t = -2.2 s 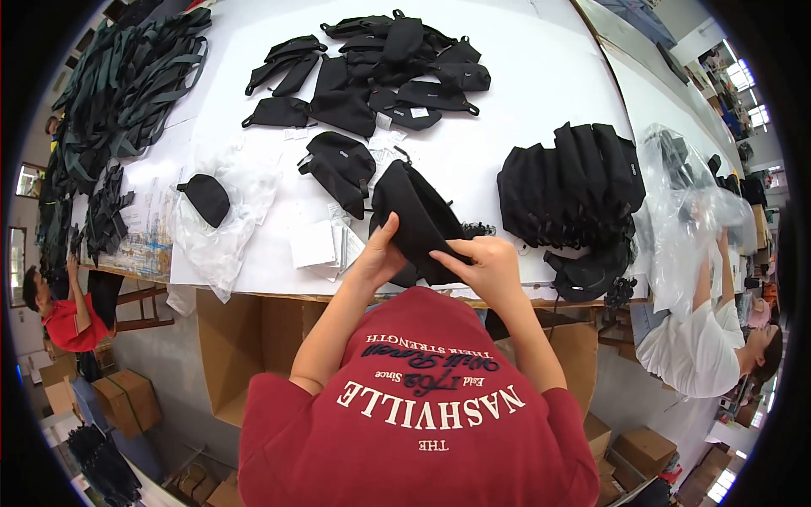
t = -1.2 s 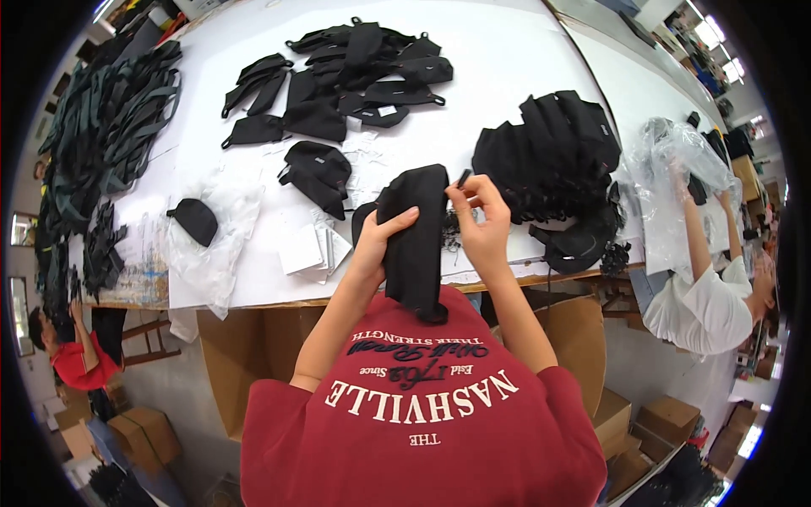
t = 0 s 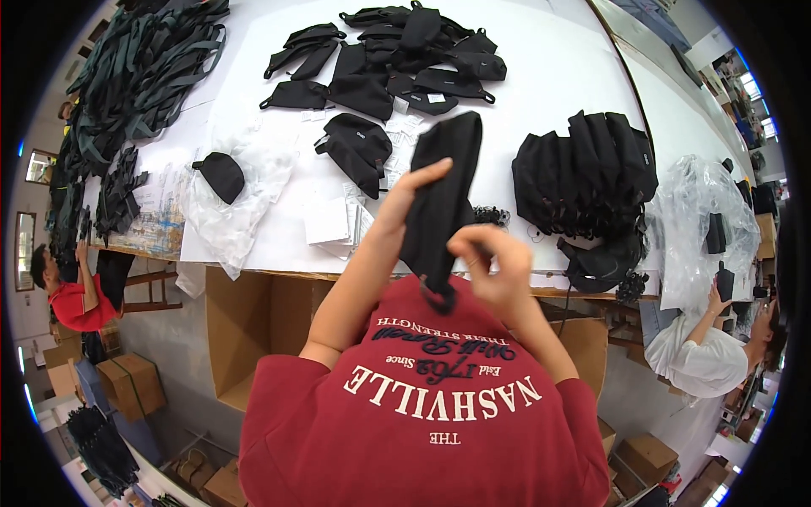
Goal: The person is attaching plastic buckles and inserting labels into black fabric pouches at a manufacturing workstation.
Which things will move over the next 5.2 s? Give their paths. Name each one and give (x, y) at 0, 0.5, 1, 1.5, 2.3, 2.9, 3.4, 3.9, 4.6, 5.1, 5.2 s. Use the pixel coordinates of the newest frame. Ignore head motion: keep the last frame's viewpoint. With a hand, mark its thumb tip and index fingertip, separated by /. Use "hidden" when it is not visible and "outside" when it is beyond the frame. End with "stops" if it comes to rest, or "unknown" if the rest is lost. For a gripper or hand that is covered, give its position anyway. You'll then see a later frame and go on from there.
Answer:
black zippered fabric pouch: (441, 203) (439, 204) (451, 191) (448, 188) (438, 170) (452, 196) (441, 217) (457, 213) (433, 213) (424, 201) (423, 198)
left hand: (448, 169)/(458, 173) (432, 172)/(447, 175) (447, 231)/(458, 216) (448, 231)/(457, 211) (439, 217)/(448, 199) (439, 222)/(429, 192) (424, 239)/(408, 240) (445, 247)/(436, 242) (428, 221)/(438, 214) (421, 212)/(425, 199) (419, 211)/(423, 196)
right hand: (459, 236)/(466, 233) (431, 246)/(437, 241) (463, 222)/(471, 223) (469, 216)/(477, 215) (455, 231)/(464, 227) (457, 233)/(466, 242) (469, 236)/(476, 230) (461, 236)/(469, 232) (456, 247)/(457, 235) (462, 279)/(460, 267) (462, 277)/(463, 268)

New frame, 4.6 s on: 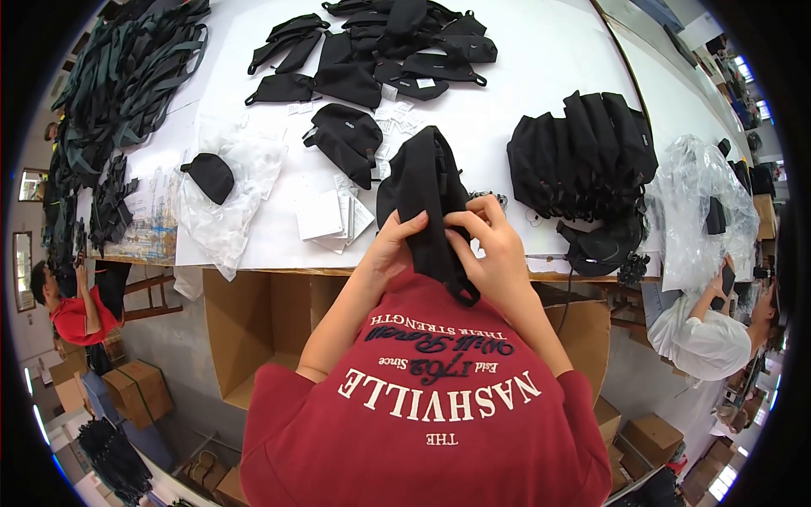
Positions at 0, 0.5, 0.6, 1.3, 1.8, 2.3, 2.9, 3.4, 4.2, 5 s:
black zippered fabric pouch: (428, 203) (418, 190) (417, 188) (400, 169) (438, 199) (447, 213) (407, 184) (428, 180) (647, 138) (644, 131)
left hand: (423, 211)/(434, 203) (415, 203)/(419, 188) (414, 202)/(417, 186) (401, 183)/(403, 165) (436, 214)/(441, 188) (448, 227)/(451, 200) (400, 182)/(421, 178) (404, 185)/(424, 178) (408, 217)/(401, 200) (444, 255)/(445, 239)
right hand: (453, 237)/(454, 225) (460, 271)/(459, 258) (461, 269)/(461, 259) (469, 254)/(469, 251) (484, 202)/(482, 163) (490, 188)/(498, 171) (438, 263)/(437, 256) (453, 244)/(445, 201) (647, 186)/(662, 173) (509, 233)/(505, 229)

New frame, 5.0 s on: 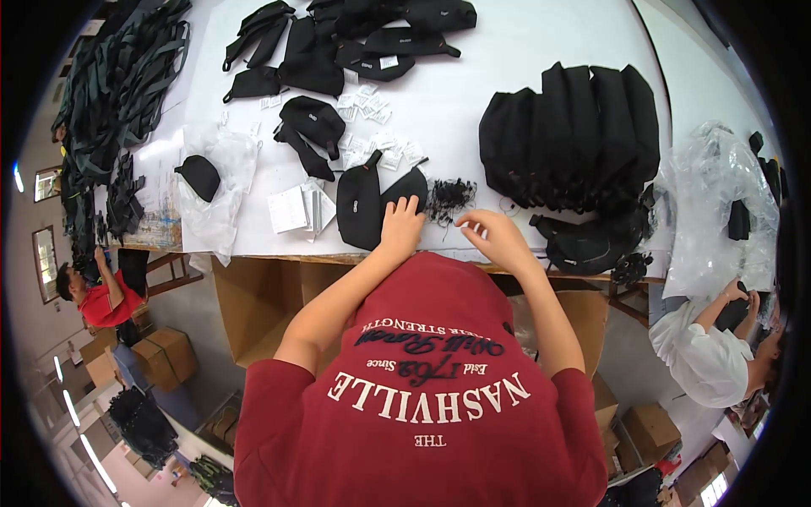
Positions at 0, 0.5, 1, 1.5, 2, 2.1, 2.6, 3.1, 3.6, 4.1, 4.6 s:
black zippered fabric pouch: (359, 205) (359, 205) (359, 205) (359, 205) (359, 205) (359, 205) (359, 205) (359, 205) (350, 212) (381, 229) (378, 238)
black and white hang tag: hidden hidden hidden (334, 201) (389, 230) (391, 235) (386, 239) (413, 262) (432, 204) (414, 230) (396, 256)
thin black tag string: hidden (415, 225) (427, 215) (472, 181) (417, 222) (415, 220) (417, 221) (417, 234) (441, 205) (391, 249) (389, 241)
left hand: (417, 239)/(417, 224) (409, 231)/(404, 225) (298, 210)/(267, 210) (332, 203)/(313, 191) (396, 228)/(388, 223) (397, 231)/(388, 228) (399, 241)/(401, 225) (409, 231)/(411, 231) (375, 175)/(366, 166) (381, 251)/(375, 253) (356, 247)/(355, 244)
right hand: (469, 229)/(466, 223) (422, 227)/(422, 224) (430, 209)/(433, 206) (466, 178)/(468, 180) (423, 227)/(429, 222) (422, 228)/(428, 221) (423, 225)/(427, 219) (420, 235)/(427, 234) (442, 212)/(444, 216) (399, 246)/(402, 242) (415, 244)/(416, 239)

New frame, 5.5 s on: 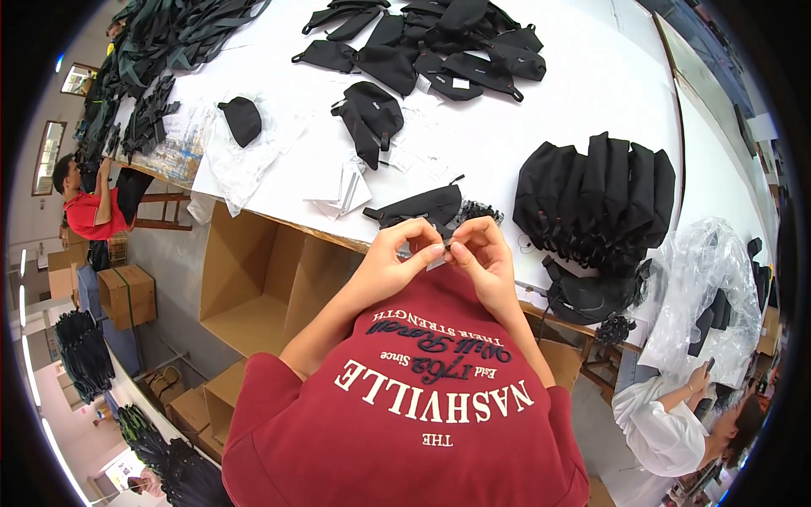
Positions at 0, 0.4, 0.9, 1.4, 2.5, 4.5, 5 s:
black zippered fabric pouch: (428, 237) (420, 234) (420, 230) (432, 236) (458, 237) (413, 249) (455, 265)
black and white hang tag: (437, 261) (438, 263) (438, 262) (467, 260) hidden (507, 299) (555, 212)
thin black tag string: (447, 247) (446, 244) (447, 245) (472, 239) hidden (483, 252) (521, 242)
left hand: (439, 251)/(436, 252) (438, 249)/(434, 250) (440, 250)/(436, 245) (415, 246)/(414, 237) (433, 241)/(439, 234) (394, 247)/(389, 239) (422, 263)/(417, 245)
right hand: (454, 247)/(458, 235) (451, 244)/(455, 235) (449, 248)/(454, 236) (482, 230)/(480, 221) (476, 235)/(478, 231) (500, 306)/(511, 269) (560, 205)/(545, 200)

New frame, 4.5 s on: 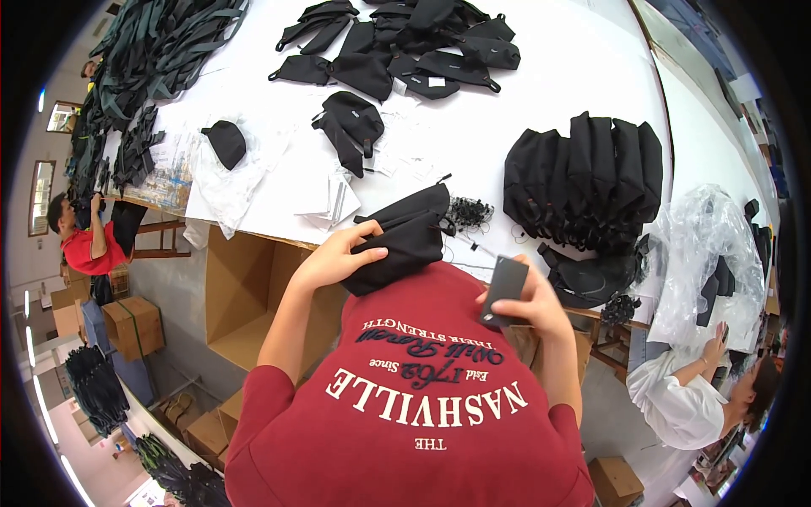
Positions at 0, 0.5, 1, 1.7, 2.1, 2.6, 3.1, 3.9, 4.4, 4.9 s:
black zippered fabric pouch: (399, 251) (431, 256) (435, 257) (445, 232) (451, 220) (440, 181) (431, 187) (412, 169) (454, 198) (458, 241)
black and white hang tag: (504, 292) (544, 199) (517, 186) hidden hidden hidden hidden hidden hidden hidden
thin black tag string: (475, 247) (514, 233) hidden hidden hidden hidden hidden hidden hidden hidden
left hand: (386, 252)/(381, 243) (415, 265)/(408, 247) (421, 264)/(413, 249) (428, 192)/(424, 184) (394, 165)/(388, 161) (427, 186)/(413, 159) (433, 189)/(435, 170) (405, 149)/(426, 158) (405, 180)/(404, 163) (412, 229)/(422, 215)
right hand: (497, 299)/(505, 262) (550, 191)/(533, 188) (529, 175)/(519, 185) (457, 254)/(472, 248) (468, 243)/(477, 238) (460, 217)/(467, 210) (496, 192)/(472, 195) (445, 245)/(449, 240) (466, 232)/(470, 181) (504, 254)/(504, 234)

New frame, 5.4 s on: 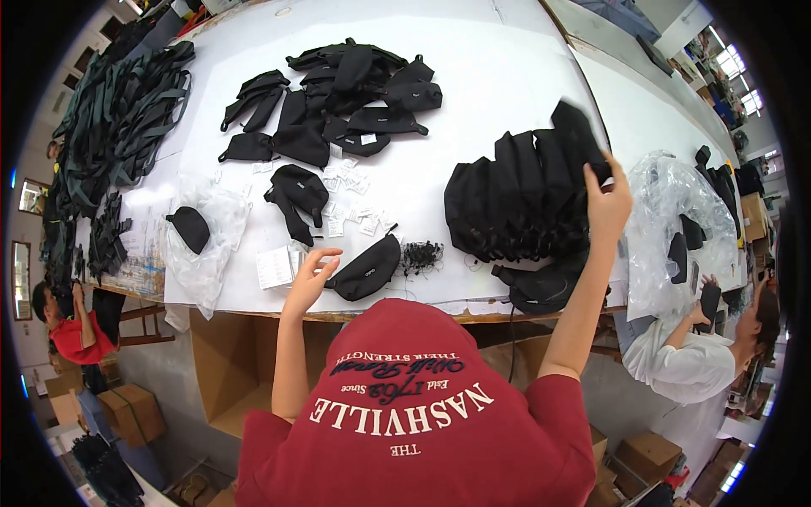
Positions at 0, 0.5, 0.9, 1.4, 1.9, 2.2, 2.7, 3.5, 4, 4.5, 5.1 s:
black zippered fabric pouch: (367, 269) (367, 269) (367, 269) (367, 269) (367, 269) (367, 269) (367, 269) (367, 269) (367, 269) (353, 272) (361, 293)
black and white hang tag: hidden hidden hidden hidden hidden hidden (280, 273) (346, 304) (369, 335) (377, 281) hidden
thin black tag string: hidden hidden hidden hidden (387, 278) (424, 232) (333, 269) (363, 292) (371, 310) (388, 285) (402, 313)
left hand: (335, 260)/(339, 254) (347, 276)/(335, 258) (392, 295)/(392, 284) (390, 292)/(388, 288) (331, 270)/(304, 255) (303, 264)/(257, 252) (290, 277)/(278, 260) (355, 306)/(354, 295) (366, 311)/(368, 313) (334, 289)/(327, 282) (388, 312)/(391, 314)
right hand: (589, 168)/(604, 154) (590, 180)/(617, 171) (596, 194)/(629, 192) (437, 272)/(433, 265) (390, 271)/(392, 274) (424, 226)/(421, 229) (336, 267)/(342, 269) (366, 294)/(368, 289) (374, 313)/(376, 307) (389, 282)/(391, 285) (405, 320)/(405, 315)

